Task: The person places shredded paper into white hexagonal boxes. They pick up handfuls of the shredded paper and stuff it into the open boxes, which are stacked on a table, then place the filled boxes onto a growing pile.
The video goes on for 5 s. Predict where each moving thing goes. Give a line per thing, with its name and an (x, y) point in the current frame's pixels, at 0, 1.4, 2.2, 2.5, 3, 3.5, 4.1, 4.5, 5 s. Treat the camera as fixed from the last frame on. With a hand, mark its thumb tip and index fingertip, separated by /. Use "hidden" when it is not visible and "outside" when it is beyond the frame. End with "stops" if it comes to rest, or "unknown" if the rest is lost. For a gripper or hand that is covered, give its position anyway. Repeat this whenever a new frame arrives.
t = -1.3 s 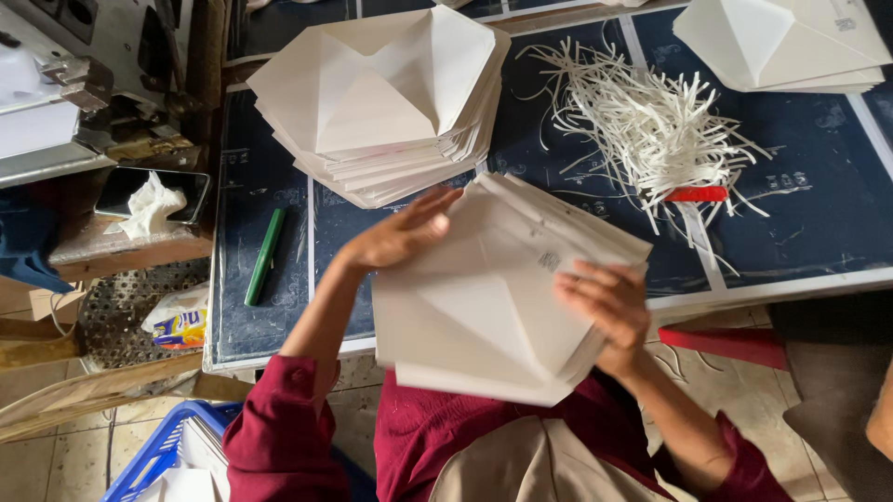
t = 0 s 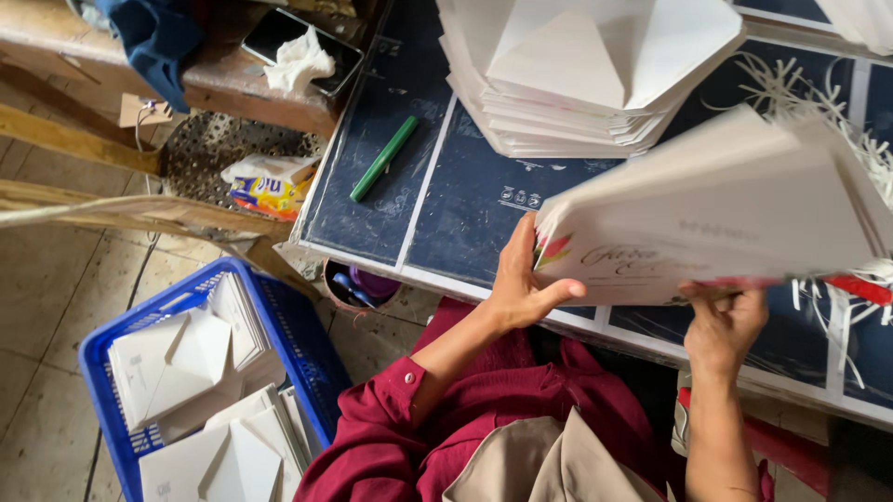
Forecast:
bundle of folded white envelopes: (705, 212) (402, 268) outside (173, 355) (225, 318) stops
red utility knife: (860, 289) (860, 289) hidden hidden hidden hidden (828, 288) outside (881, 220)
pile of shredded white paper strips: (844, 139) (844, 139) (844, 139) (844, 139) (844, 139) (844, 139) (844, 139) (844, 139) (858, 163)
white paper envelope: (600, 31) (600, 31) (600, 31) (600, 31) (600, 31) (600, 31) (572, 55) (547, 257) (548, 258)
left hand: (584, 286)/(552, 224) (395, 332)/(391, 305) (27, 412)/(29, 419) (174, 393)/(173, 439) (267, 247)/(200, 242) (566, 136)/(570, 46) (588, 107)/(608, 91) (525, 325)/(573, 307) (544, 327)/(578, 310)
right hand: (683, 281)/(717, 282) (485, 356)/(466, 341) (479, 309)/(484, 293) (488, 319)/(493, 302) (523, 311)/(523, 290) (800, 270)/(847, 254) (843, 305)/(844, 277) outside outside

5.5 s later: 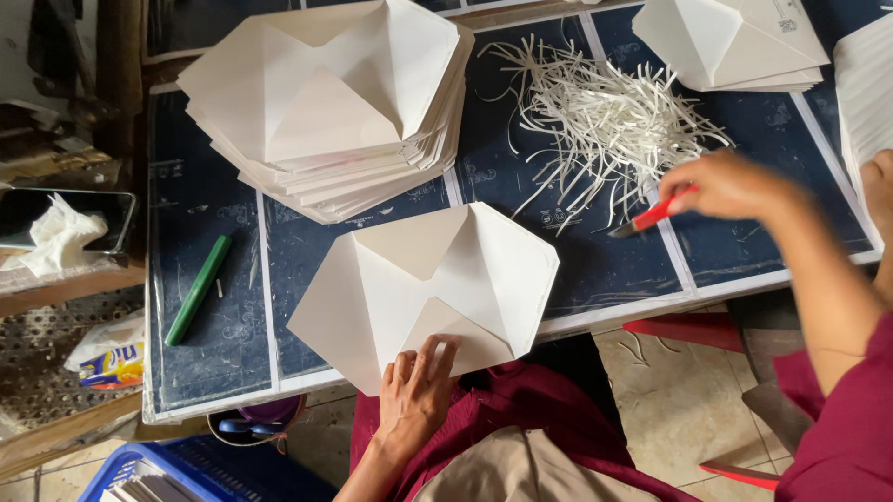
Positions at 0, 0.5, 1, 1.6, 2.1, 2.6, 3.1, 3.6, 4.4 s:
red utility knife: (650, 215) (767, 176) (663, 116) hidden hidden hidden hidden hidden hidden
pile of shredded white paper strips: (603, 119) (603, 119) (583, 110) stops
white paper envelope: (426, 290) (420, 291) (427, 291) (450, 274) (445, 273) (436, 269) (428, 269) (449, 276) (436, 283)
white paper envelope: (324, 81) (324, 81) (324, 81) (324, 81) (324, 81) (324, 81) (324, 81) (324, 81) (349, 111)
small bunch of peeled paper strips: hidden hidden hidden hidden hidden (572, 275) (569, 263) (599, 234) (525, 232)
left hand: (447, 373)/(454, 342) (441, 373)/(457, 335) (476, 369)/(475, 335) (490, 357)/(483, 319) (499, 350)/(497, 308) (482, 358)/(472, 306) (488, 360)/(479, 309) (485, 323)/(466, 255) (355, 182)/(375, 127)
right hand: (674, 210)/(661, 209) (746, 149)/(757, 163) (649, 107)/(650, 101) (688, 191)/(678, 173) (512, 211)/(504, 190) (559, 305)/(530, 290) (567, 296)/(529, 281) (587, 263)/(574, 249) (511, 265)/(490, 227)

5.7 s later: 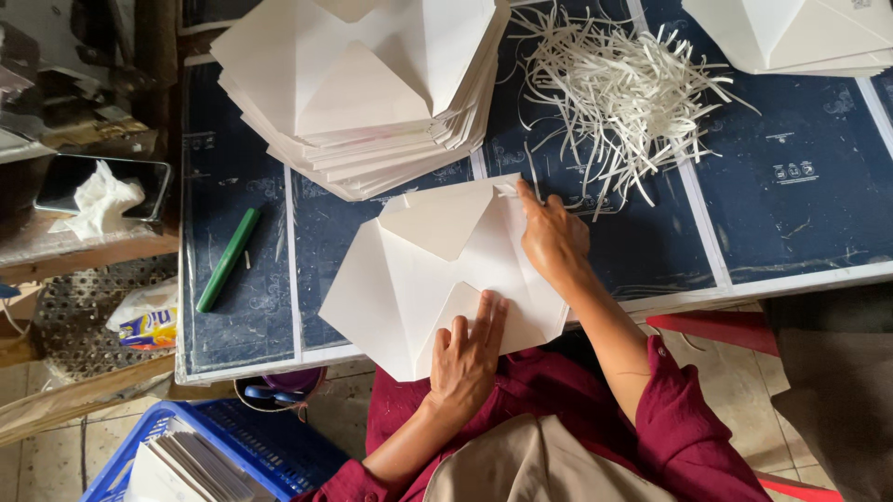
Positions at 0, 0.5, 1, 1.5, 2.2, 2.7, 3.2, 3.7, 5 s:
white paper envelope: (449, 273) (443, 258) (478, 250) (539, 208) (542, 207) (543, 214) (484, 253) (456, 255) hidden
white paper envelope: (363, 50) (363, 50) (363, 50) (363, 50) (363, 50) (363, 50) (363, 50) (363, 50) (453, 267)
small bunch of peeled paper strips: hidden (578, 299) (627, 216) (572, 285) (580, 308) (585, 323) (567, 265) (551, 217) (529, 192)
left hand: (472, 337)/(502, 301) (456, 325)/(480, 288) (491, 365)/(484, 288) (552, 314)/(530, 238) (549, 266)/(538, 212) (570, 269)/(554, 212) (497, 301)/(470, 235) (502, 298)/(482, 248) (467, 336)/(492, 294)
right hand: (538, 220)/(521, 182) (589, 321)/(544, 307) (614, 247)/(590, 218) (574, 296)/(546, 272) (562, 313)/(542, 313) (593, 310)/(567, 291) (630, 253)/(619, 220) (539, 238)/(523, 204) (537, 204)/(525, 175)

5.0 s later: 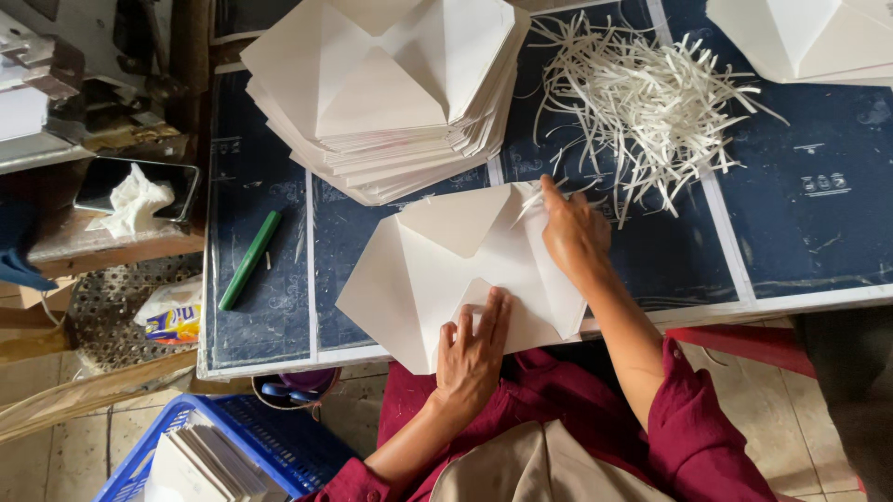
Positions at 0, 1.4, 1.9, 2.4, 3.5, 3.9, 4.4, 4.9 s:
white paper envelope: (467, 272) (475, 257) (483, 261) (479, 263) hidden hidden hidden hidden
white paper envelope: (380, 53) (380, 53) (380, 53) (395, 67) (456, 272) (453, 271) (460, 262) (468, 260)
small bunch of peeled paper strips: (547, 198) (614, 245) (579, 222) (574, 223) (565, 204) (563, 205) (567, 259) (590, 295)
left hand: (481, 341)/(506, 299) (480, 344)/(496, 293) (516, 333)/(496, 250) (412, 142)/(426, 86) (483, 333)/(509, 302) (484, 336)/(508, 302) (477, 335)/(499, 299) (474, 329)/(500, 301)
right hand: (555, 210)/(543, 182) (615, 273)/(592, 250) (566, 252)/(550, 221) (556, 257)/(537, 225) (539, 223)/(536, 191) (545, 233)/(534, 195) (565, 281)/(536, 264) (601, 318)/(558, 302)

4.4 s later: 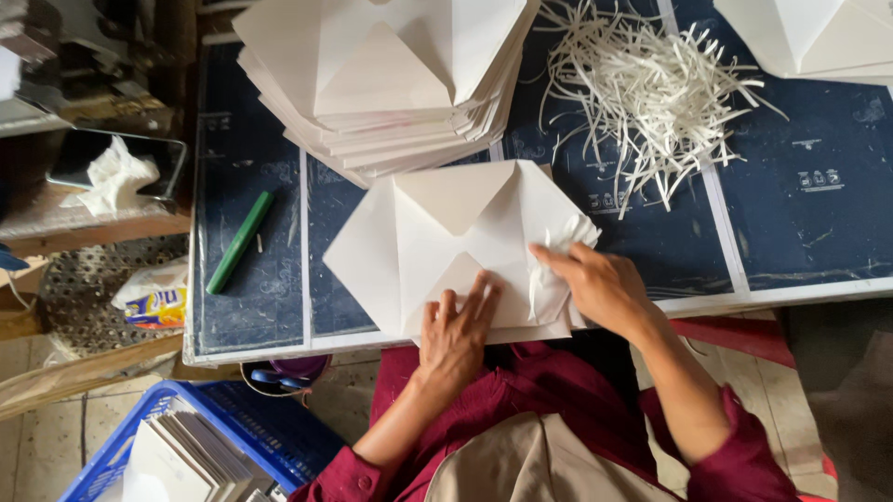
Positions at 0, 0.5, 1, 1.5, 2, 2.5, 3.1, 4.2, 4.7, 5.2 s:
white paper envelope: (458, 248) (469, 246) (487, 247) (475, 255) (476, 254) hidden hidden hidden hidden hidden
white paper envelope: (380, 33) (380, 33) (380, 33) (380, 33) (380, 33) (496, 266) (470, 277) (437, 249) (485, 259) (466, 261)
small bunch of peeled paper strips: (567, 248) (589, 284) (628, 204) (579, 235) (549, 254) (554, 229) (561, 198) (556, 263) (603, 219) (539, 231)
left hand: (474, 323)/(497, 286) (471, 317)/(498, 289) (512, 311)/(497, 232) (536, 251)/(543, 214) (453, 110)/(385, 10) (457, 326)/(526, 291) (490, 329)/(514, 293) (440, 309)/(468, 265) (518, 323)/(495, 258) (514, 317)/(484, 257)
right hand: (563, 270)/(534, 252) (598, 308)/(556, 291) (601, 255)/(602, 229) (549, 265)/(534, 246) (566, 269)/(535, 235) (617, 244)/(609, 208) (563, 213)/(550, 184) (571, 277)/(530, 263) (602, 230)/(595, 199) (537, 246)/(523, 215)

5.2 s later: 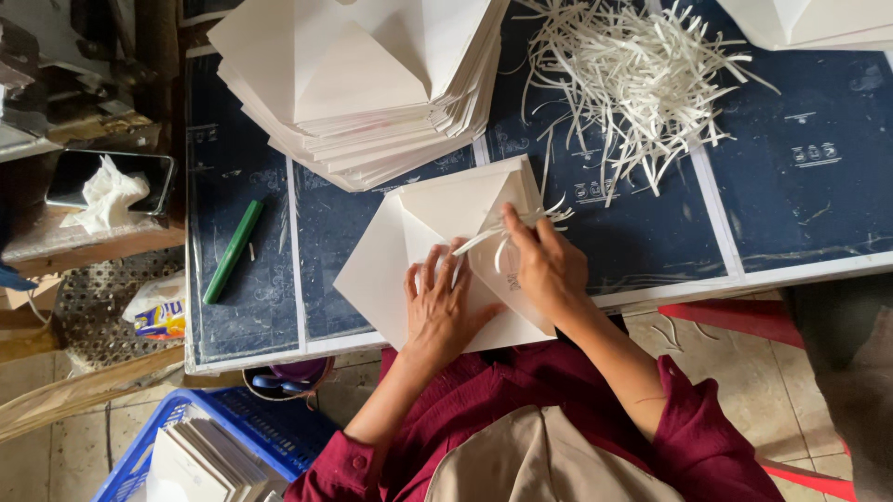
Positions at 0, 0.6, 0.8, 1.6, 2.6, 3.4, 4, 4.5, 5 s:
white paper envelope: (356, 33) (379, 80) (443, 227) (435, 257) (445, 264) (441, 260) (451, 259) hidden hidden
white paper envelope: hidden hidden (357, 38) (357, 38) (357, 38) (357, 38) (389, 98) (443, 265) (436, 262)
small bunch of peeled paper strips: (523, 224) (528, 230) (530, 223) (543, 193) (618, 207) (546, 206) (542, 207) (575, 196) (541, 194)
left hand: (503, 312)/(470, 254) (379, 161)/(404, 130) (451, 307)/(469, 266) (466, 338)/(484, 299) (479, 319)/(451, 252) (460, 289)/(453, 223) (384, 172)/(415, 136) (456, 333)/(481, 299) (455, 333)/(473, 298)
right hand: (523, 240)/(505, 210) (528, 248)/(507, 212) (536, 234)/(521, 199) (531, 208)/(513, 183) (624, 225)/(606, 192) (519, 242)/(498, 206) (518, 244)/(499, 203) (571, 221)/(548, 182) (537, 211)/(519, 177)

